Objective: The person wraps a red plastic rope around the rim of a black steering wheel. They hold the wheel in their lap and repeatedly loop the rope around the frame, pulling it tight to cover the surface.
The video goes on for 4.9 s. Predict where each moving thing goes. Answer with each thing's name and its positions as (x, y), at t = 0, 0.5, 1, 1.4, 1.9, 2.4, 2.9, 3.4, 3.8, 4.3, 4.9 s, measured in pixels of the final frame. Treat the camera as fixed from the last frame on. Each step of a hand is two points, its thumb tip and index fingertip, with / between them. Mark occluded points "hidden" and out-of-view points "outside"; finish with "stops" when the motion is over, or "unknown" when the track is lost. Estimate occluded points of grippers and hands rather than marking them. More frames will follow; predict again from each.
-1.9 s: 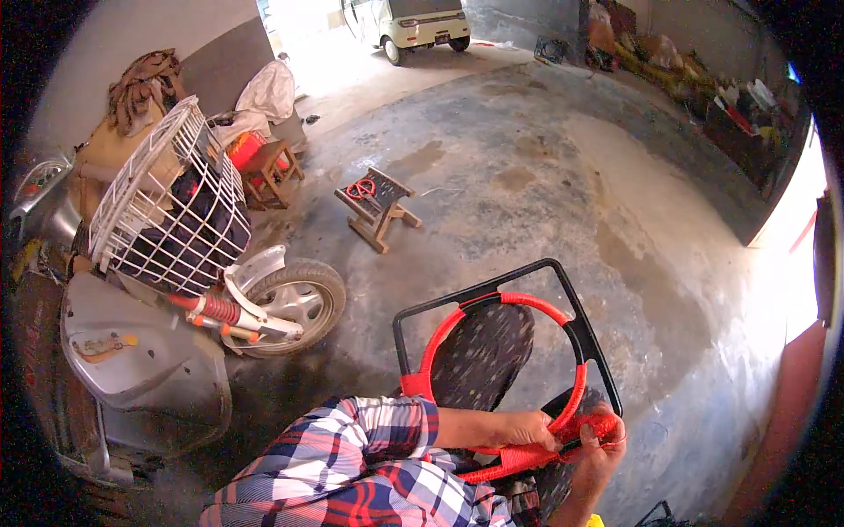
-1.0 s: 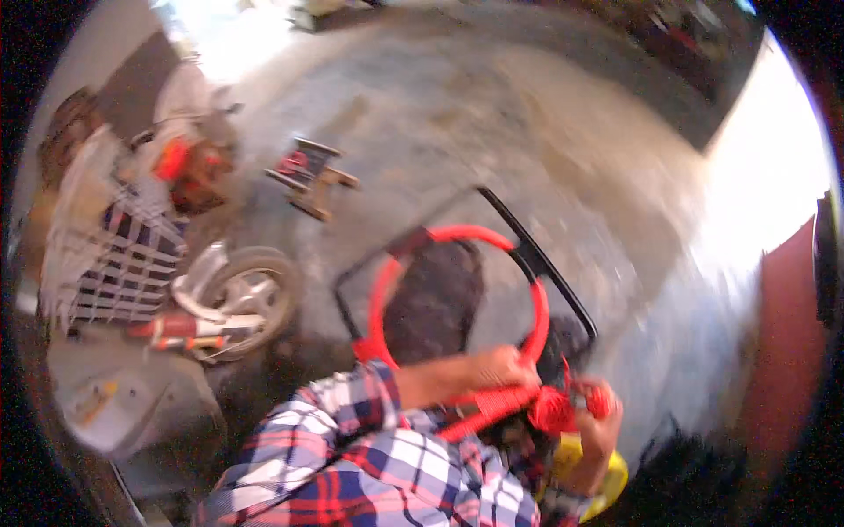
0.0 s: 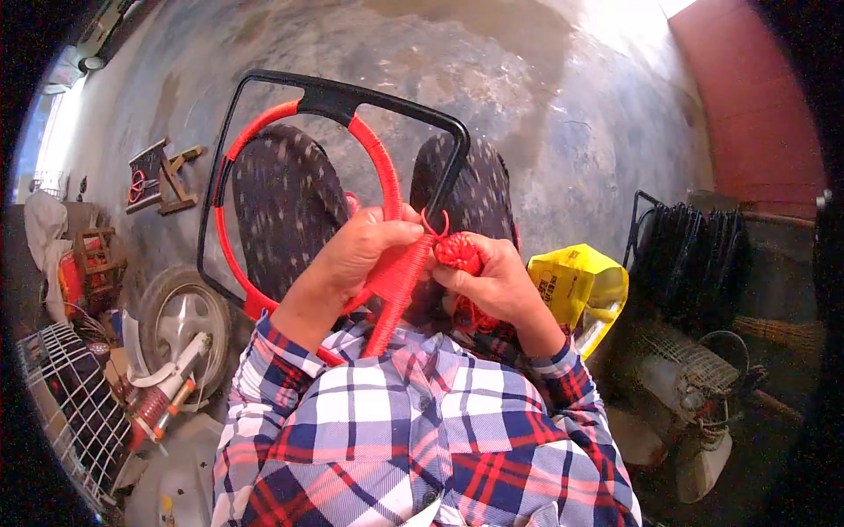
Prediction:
bundle of red plastic rope: (468, 279) (485, 283) (499, 283) (501, 278) (502, 280) (549, 251) (492, 159) (413, 191) (449, 151) (489, 214) (477, 256)
left hand: (415, 226)/(415, 218) (414, 223)/(418, 214) (411, 216)/(416, 212) (415, 223)/(414, 214) (406, 215)/(416, 209) (410, 213)/(424, 220) (387, 198)/(412, 184) (382, 194)/(399, 160) (379, 197)/(421, 188) (411, 209)/(426, 211) (420, 218)/(423, 221)
right hand: (439, 273)/(438, 261) (462, 274)/(475, 277) (488, 260)/(491, 267) (492, 248)/(496, 260) (493, 252)/(497, 259) (568, 228)/(560, 197) (501, 165)/(492, 142) (428, 202)/(408, 166) (462, 221)/(475, 194) (505, 225)/(505, 202) (462, 249)/(465, 226)

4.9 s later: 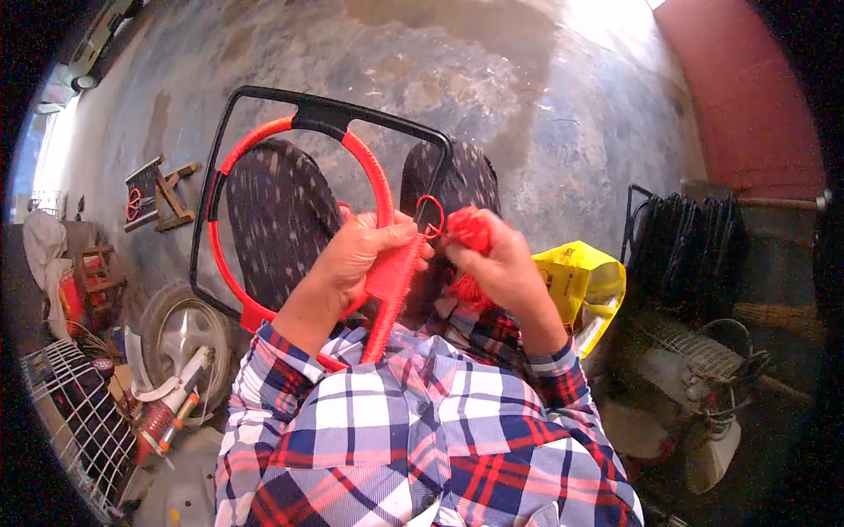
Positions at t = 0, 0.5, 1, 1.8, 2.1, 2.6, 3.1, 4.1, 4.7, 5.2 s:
bundle of red plastic rope: (468, 257) (492, 283) (496, 293) (661, 264) (513, 269) (451, 259) (438, 254) (447, 171) (582, 269) (496, 260)
left hand: (410, 222)/(413, 225) (413, 231)/(412, 220) (410, 224)/(410, 227) (396, 204)/(417, 216) (386, 196)/(414, 210) (365, 189)/(409, 195) (359, 186)/(405, 195) (361, 193)/(387, 177) (416, 222)/(416, 232) (410, 220)/(413, 230)
right hand: (452, 250)/(456, 228) (472, 278)/(475, 257) (488, 289)/(491, 274) (698, 258)/(685, 254) (534, 284)/(520, 246) (437, 246)/(467, 176) (448, 222)/(473, 156) (470, 181)/(476, 156) (612, 234)/(587, 216) (479, 261)/(476, 234)

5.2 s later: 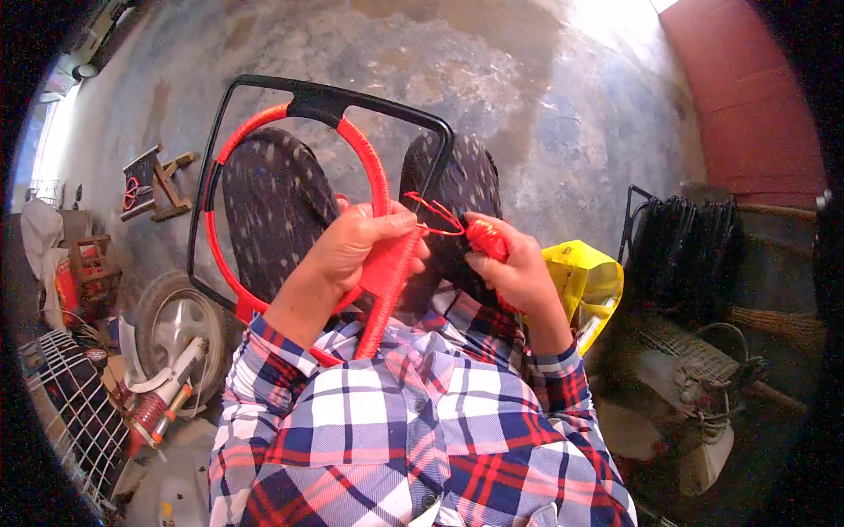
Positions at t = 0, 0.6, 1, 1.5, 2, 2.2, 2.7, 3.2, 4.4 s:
bundle of red plastic rope: (494, 257) (544, 261) (482, 242) (498, 261) (510, 263) (512, 262) (511, 263) (510, 261) (432, 175)
left hand: (408, 214)/(411, 225) (402, 214)/(401, 216) (403, 216)/(407, 220) (394, 198)/(414, 203) (396, 198)/(402, 209) (404, 205)/(403, 203) (408, 219)/(407, 211) (403, 221)/(411, 211) (410, 202)/(421, 180)
right hand: (477, 258)/(475, 230) (530, 243)/(532, 226) (454, 243)/(464, 238) (473, 264)/(486, 267) (484, 256)/(495, 269) (488, 244)/(496, 260) (486, 249)/(492, 259) (487, 247)/(490, 256) (446, 178)/(444, 166)

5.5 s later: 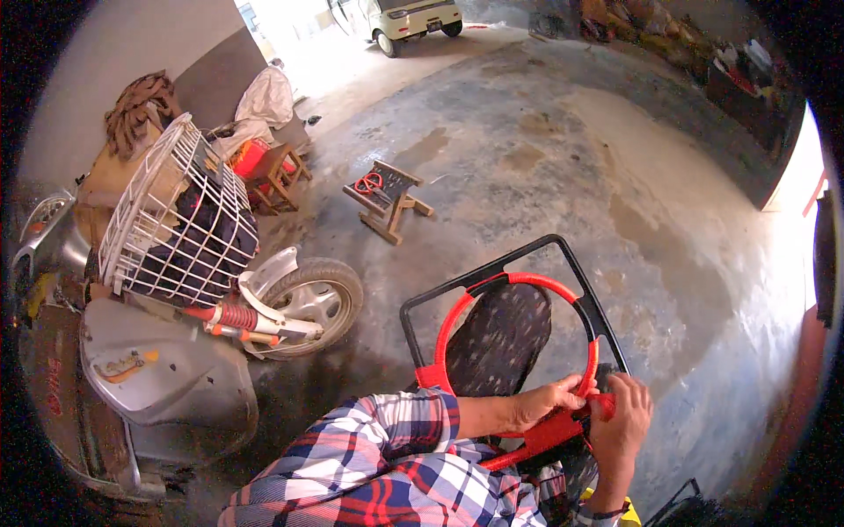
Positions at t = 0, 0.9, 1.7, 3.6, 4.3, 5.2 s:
bundle of red plastic rope: (603, 407) (599, 399) (626, 486) (573, 480) (573, 480) (591, 469)
left hand: (584, 401)/(598, 386) (581, 394)/(589, 411) (579, 416)/(577, 414) (571, 404)/(566, 433) (578, 400)/(575, 432) (576, 407)/(573, 427)
right hand: (602, 397)/(614, 382) (589, 432)/(605, 421) (645, 471)/(650, 464) unknown

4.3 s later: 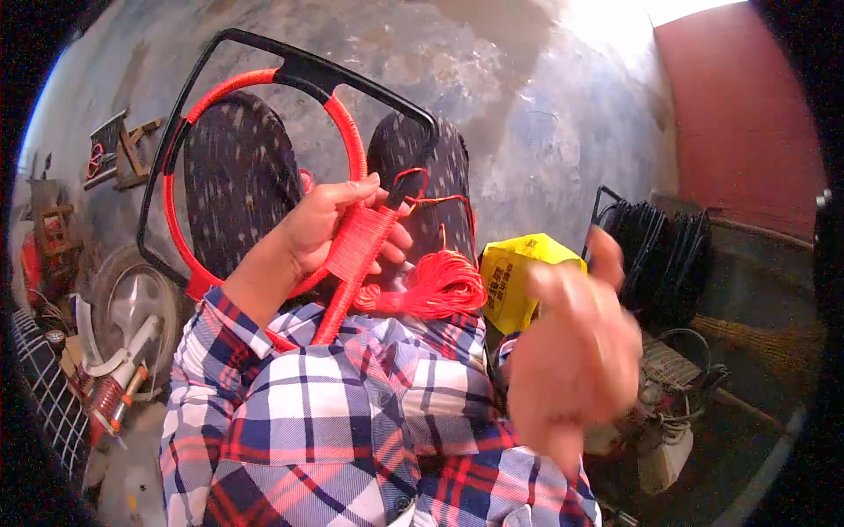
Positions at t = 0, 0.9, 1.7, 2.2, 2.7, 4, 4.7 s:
bundle of red plastic rope: (429, 289) (446, 254) (436, 230) (448, 242) (477, 286) (424, 237) (433, 239)
left hand: (368, 178)/(401, 214) (371, 188)/(390, 211) (385, 202)/(378, 207) (385, 199)/(373, 202) (400, 184)/(401, 197) (390, 180)/(392, 184) (387, 171)/(392, 168)
right hand: (554, 429)/(541, 301) (436, 272)/(438, 258) (416, 228)/(418, 213) (425, 252)/(434, 240) (471, 290)/(470, 255) (420, 242)/(414, 176) (412, 204)/(430, 139)

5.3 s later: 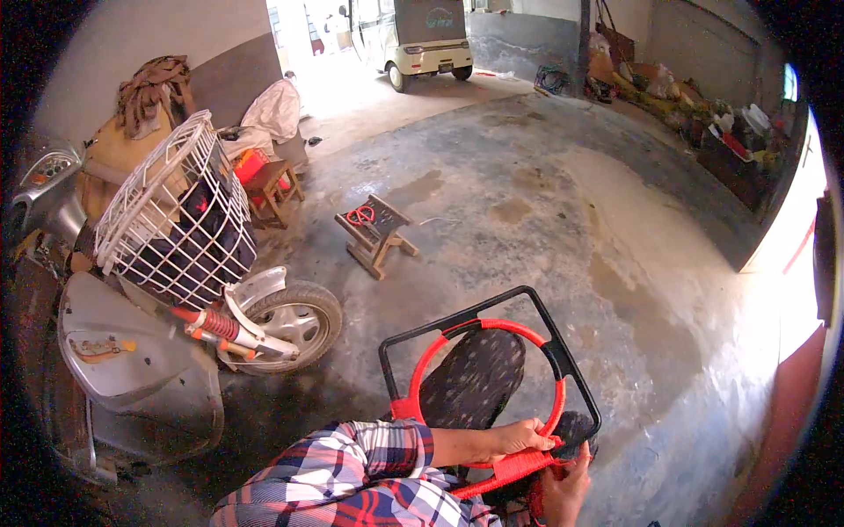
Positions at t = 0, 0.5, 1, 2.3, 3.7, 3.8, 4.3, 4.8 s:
bundle of red plastic rope: (541, 493) (544, 484) (545, 464) outside outside stops
left hand: (555, 442)/(556, 436) (552, 449)/(560, 443) (545, 442)/(554, 429) (541, 449)/(539, 452) (551, 435)/(551, 449) (550, 435)/(549, 449) (544, 444)/(542, 449) (543, 443)/(537, 446)
right hand: (547, 467)/(586, 438) (564, 466)/(606, 439) (550, 452)/(572, 427) (650, 522)/(643, 501) (582, 517)/(574, 526) (583, 518)/(575, 525) (597, 515)/(588, 523) (594, 510)/(586, 520)

